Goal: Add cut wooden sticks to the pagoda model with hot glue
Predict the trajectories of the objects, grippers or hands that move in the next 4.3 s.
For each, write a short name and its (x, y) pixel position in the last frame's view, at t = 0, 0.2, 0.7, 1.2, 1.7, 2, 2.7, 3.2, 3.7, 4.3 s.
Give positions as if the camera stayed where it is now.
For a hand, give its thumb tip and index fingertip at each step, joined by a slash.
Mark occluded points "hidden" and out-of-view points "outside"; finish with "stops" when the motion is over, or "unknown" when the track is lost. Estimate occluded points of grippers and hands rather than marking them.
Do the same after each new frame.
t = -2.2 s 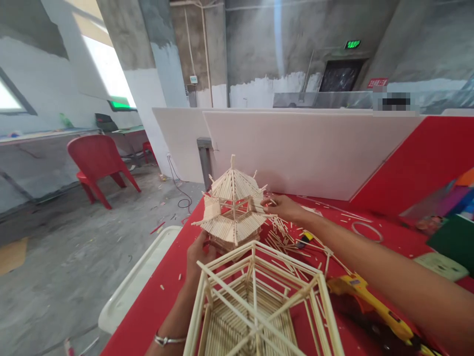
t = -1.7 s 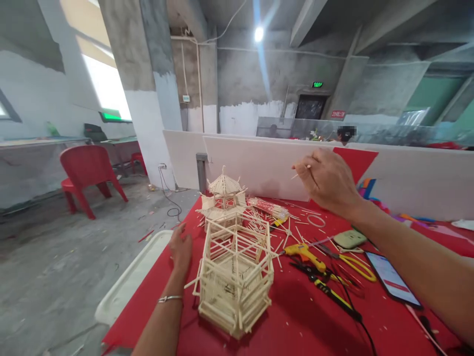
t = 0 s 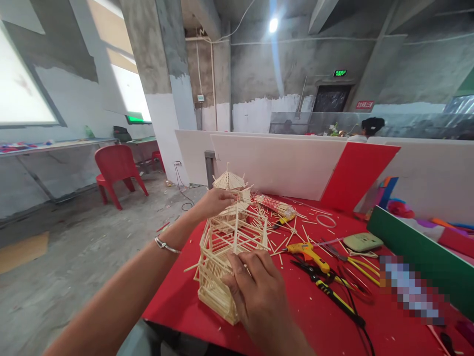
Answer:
right hand: (226, 276)/(226, 253) (226, 275)/(224, 254) (226, 276)/(225, 257) (225, 278)/(224, 260) (230, 278)/(226, 261) (230, 277)/(227, 262) (230, 277)/(227, 261) (233, 276)/(234, 261) (235, 276)/(232, 267) (233, 277)/(230, 268)

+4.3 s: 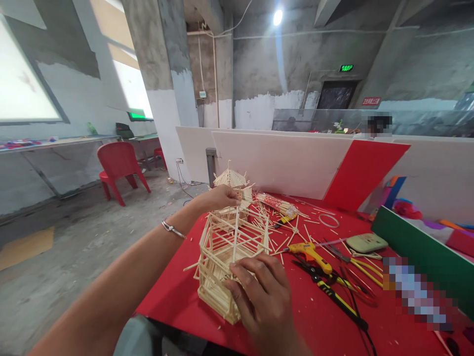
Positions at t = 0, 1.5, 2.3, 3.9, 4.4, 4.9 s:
left hand: (241, 207)/(230, 206) (242, 206)/(231, 206) (241, 207)/(231, 206) (233, 196)/(237, 197) (227, 238)/(243, 240) (232, 244)/(248, 247)

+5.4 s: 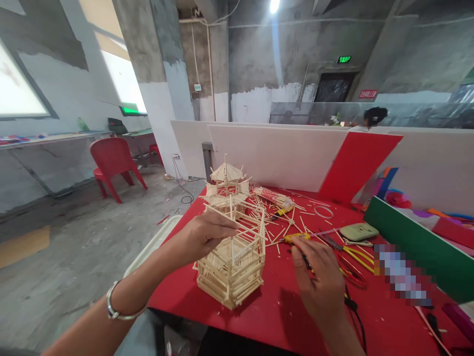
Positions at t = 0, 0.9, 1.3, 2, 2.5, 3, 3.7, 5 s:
yellow hot glue gun: (300, 239) (300, 239) (300, 239) (307, 238) (311, 235) (321, 224) (320, 226) (296, 190)
right hand: (296, 252)/(291, 240) (309, 248)/(309, 252) (309, 247)/(308, 249) (306, 249)/(301, 247) (296, 243)/(300, 242) (305, 231)/(309, 239) (297, 235)/(305, 237) (281, 210)/(290, 207)

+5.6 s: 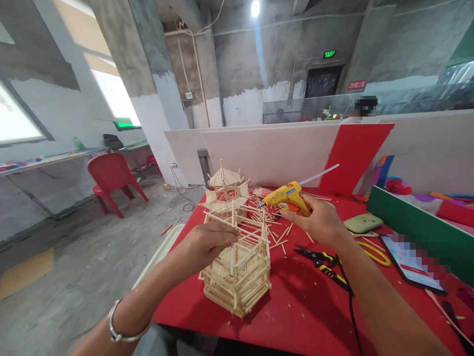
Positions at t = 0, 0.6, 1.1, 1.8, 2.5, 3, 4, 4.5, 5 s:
yellow hot glue gun: (288, 196) (283, 194) (252, 184) (251, 184) (250, 184) (251, 184) (277, 241) (273, 240) (272, 241)
right hand: (281, 211)/(290, 206) (276, 208)/(287, 204) (260, 195)/(263, 184) (260, 194)/(262, 183) (262, 194)/(262, 184) (262, 194)/(263, 183) (286, 254)/(293, 238) (289, 254)/(289, 236) (289, 253)/(288, 235)

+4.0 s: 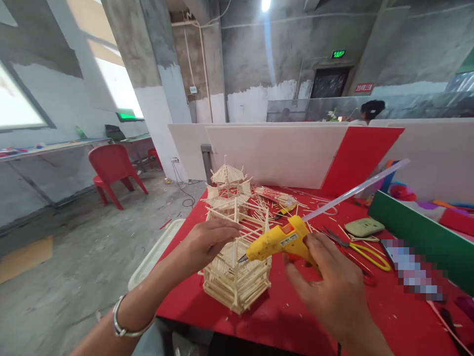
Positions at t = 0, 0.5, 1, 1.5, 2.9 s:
yellow hot glue gun: (281, 240) (278, 240) (277, 241) (278, 240) (318, 246)
right hand: (291, 253)/(298, 238) (293, 254)/(294, 236) (293, 253)/(293, 235) (293, 252)/(295, 235) (302, 237)/(305, 225)

